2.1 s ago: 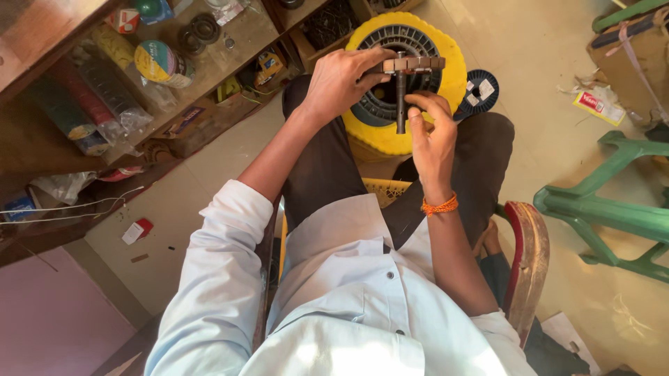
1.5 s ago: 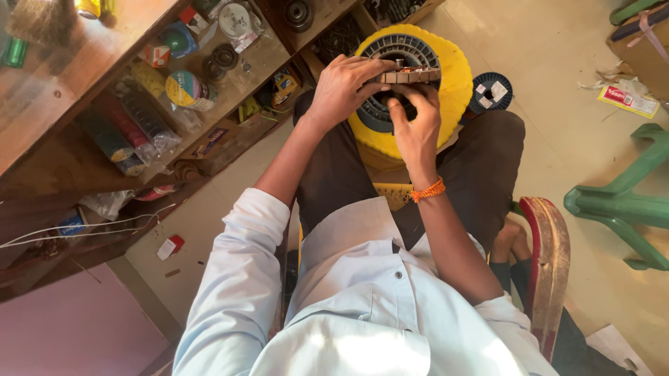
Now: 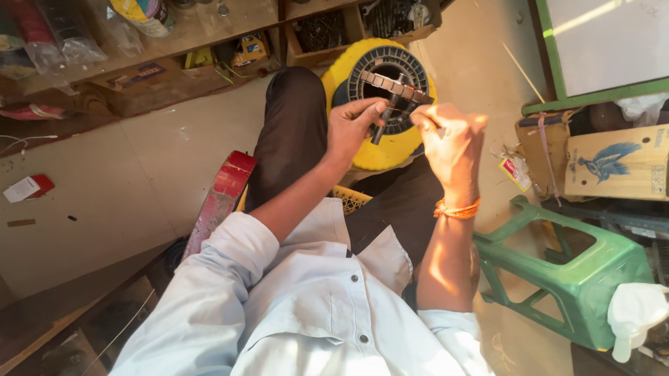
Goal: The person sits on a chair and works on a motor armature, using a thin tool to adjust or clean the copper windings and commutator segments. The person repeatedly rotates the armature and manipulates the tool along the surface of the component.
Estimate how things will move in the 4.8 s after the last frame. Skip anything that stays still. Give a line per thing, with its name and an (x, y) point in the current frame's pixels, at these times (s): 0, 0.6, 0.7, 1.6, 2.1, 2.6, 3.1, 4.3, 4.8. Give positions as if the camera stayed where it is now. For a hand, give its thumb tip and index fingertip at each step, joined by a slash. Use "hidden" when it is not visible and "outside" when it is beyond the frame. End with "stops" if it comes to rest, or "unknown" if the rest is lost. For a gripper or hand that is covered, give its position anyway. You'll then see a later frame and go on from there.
metal motor armature with shaft: (396, 89) (395, 95) (395, 96) (398, 99) (392, 102) (395, 102) (396, 101) (387, 104) (389, 103)
thin copper wire: (401, 113) (409, 74) (412, 78) (424, 88) (441, 87) (410, 123) (393, 136) hidden hidden
left hand: (382, 105)/(387, 102) (386, 108)/(387, 110) (390, 107)/(391, 112) (389, 113)/(388, 82) (381, 111)/(399, 89) (386, 115)/(404, 91) (385, 114)/(403, 92) (377, 112)/(389, 93) (376, 111)/(389, 91)
right hand: (416, 118)/(417, 114) (416, 70)/(415, 70) (416, 71)/(417, 71) (430, 82)/(430, 79) (450, 82)/(450, 81) (414, 134)/(416, 133) (387, 146)/(389, 144) (398, 189)/(414, 163) (396, 115)/(398, 119)

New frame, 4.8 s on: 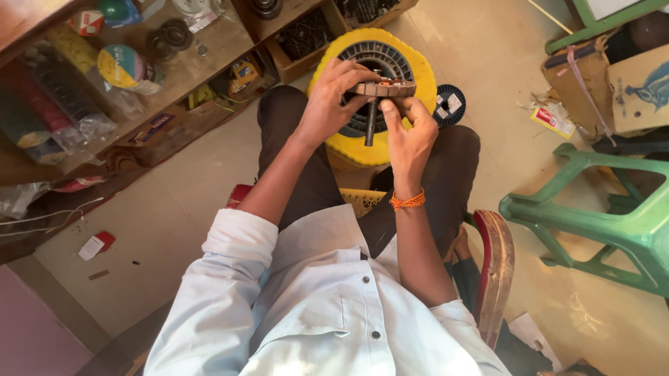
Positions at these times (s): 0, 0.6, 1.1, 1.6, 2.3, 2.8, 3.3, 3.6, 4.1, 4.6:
thin copper wire: hidden hidden hidden (387, 121) (393, 64) (396, 85) (399, 97) (393, 102) (389, 106) (384, 111)
left hand: (368, 100)/(374, 78) (370, 98)/(374, 77) (364, 104)/(377, 84) (375, 116)/(373, 111) (371, 97)/(356, 86) (369, 100)/(383, 78) (368, 100)/(384, 77) (370, 98)/(384, 76) (362, 105)/(377, 91) (378, 116)/(377, 111)
right hand: (386, 100)/(390, 103) (389, 110)/(384, 106) (385, 120)/(384, 113) (399, 130)/(399, 124) (398, 55)/(402, 50) (406, 85)/(408, 84) (404, 103)/(407, 106) (396, 105)/(398, 104) (387, 128)/(386, 123) (389, 102)/(390, 98)

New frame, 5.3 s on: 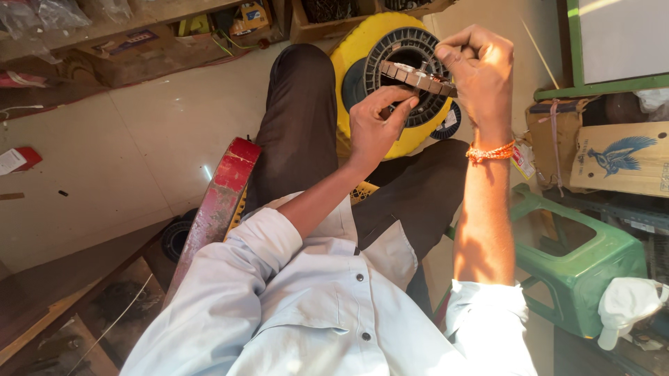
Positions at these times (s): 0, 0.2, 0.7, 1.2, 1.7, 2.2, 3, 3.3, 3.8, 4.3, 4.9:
thin copper wire: (436, 62) (435, 57) hidden hidden hidden (429, 66) (435, 88) (436, 95) (427, 98) hidden hidden
left hand: (414, 99)/(412, 95) (411, 94)/(407, 92) (411, 93)/(415, 64) (411, 95)/(425, 75) (394, 119)/(420, 110) (410, 95)/(408, 100) (422, 93)/(432, 70) (418, 96)/(428, 75) (415, 96)/(428, 73) (409, 91)/(429, 69) (405, 99)/(401, 96)
right hand: (438, 48)/(446, 51) (439, 45)/(444, 44) (471, 50)/(474, 49) (442, 110)/(446, 112) (408, 130)/(410, 126) (441, 59)/(442, 61) (469, 70)/(472, 69) (439, 102)/(443, 102) (435, 106)/(434, 99) (414, 124)/(413, 113) (430, 89)/(431, 87)

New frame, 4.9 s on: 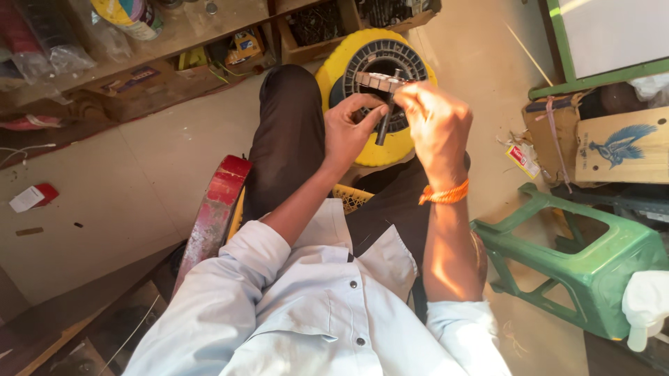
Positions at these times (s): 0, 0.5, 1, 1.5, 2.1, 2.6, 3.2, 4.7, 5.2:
thin copper wire: hidden hidden hidden (408, 109) (411, 104) (405, 94) (397, 83) (407, 108) hidden
left hand: (385, 108)/(382, 106) (390, 99)/(375, 96) (397, 102)/(405, 79) (393, 103)/(402, 81) (391, 102)/(402, 80) (382, 116)/(399, 108) (389, 99)/(390, 99) (397, 101)/(407, 79) (383, 122)/(399, 115)
right hand: (403, 96)/(403, 94) (416, 60)/(419, 57) (444, 64)/(447, 61) (410, 117)/(413, 118) (413, 116)/(416, 117) (391, 134)/(391, 129) (401, 79)/(407, 77) (405, 117)/(408, 117) (389, 140)/(390, 135)

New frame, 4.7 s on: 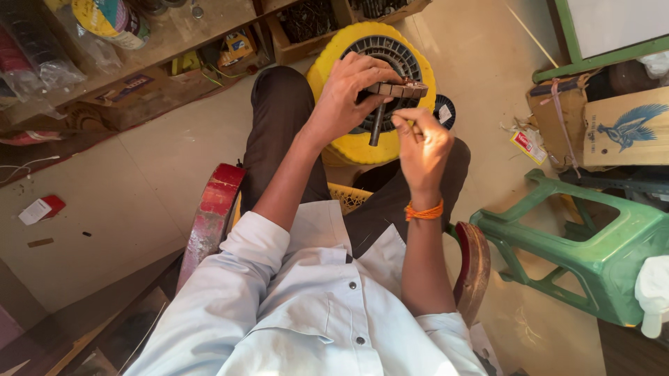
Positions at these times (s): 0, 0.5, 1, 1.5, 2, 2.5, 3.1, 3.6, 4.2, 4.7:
thin copper wire: (397, 107) hidden hidden hidden hidden hidden hidden hidden (437, 137) (385, 140)
left hand: (386, 100)/(395, 78) (373, 123)/(389, 116) (379, 124)/(385, 123) (380, 121)/(385, 116) (376, 103)/(377, 98) (386, 92)/(378, 99) (389, 99)/(392, 71) (387, 97)/(390, 76) (388, 96)/(399, 75) (385, 95)/(396, 74)
right hand: (396, 117)/(399, 116) (381, 141)/(381, 135) (440, 147)/(441, 142) (468, 128)/(475, 127) (422, 32)/(431, 36) (428, 31)/(433, 30) (458, 38)/(460, 35) (475, 100)/(481, 100) (459, 141)/(458, 138) (390, 161)/(385, 154)

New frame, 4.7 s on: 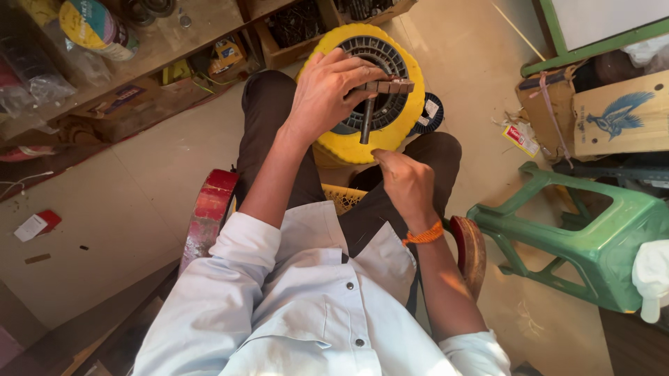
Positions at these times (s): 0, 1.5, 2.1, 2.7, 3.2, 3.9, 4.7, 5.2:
thin copper wire: (375, 138) (380, 60) (404, 53) (385, 111) (382, 90) (378, 61) (396, 91) hidden
left hand: (373, 94)/(382, 72) (372, 101)/(373, 100) (380, 99)/(381, 71) (376, 99)/(381, 76) (374, 134)/(376, 121) (373, 98)/(371, 103) (383, 99)/(388, 77) (373, 98)/(387, 75)
right hand: (382, 158)/(376, 152) (385, 54)/(389, 50) (415, 35)/(417, 28) (388, 126)/(388, 121) (385, 145)/(384, 138) (386, 55)/(386, 50) (407, 96)/(407, 92) (380, 115)/(379, 109)

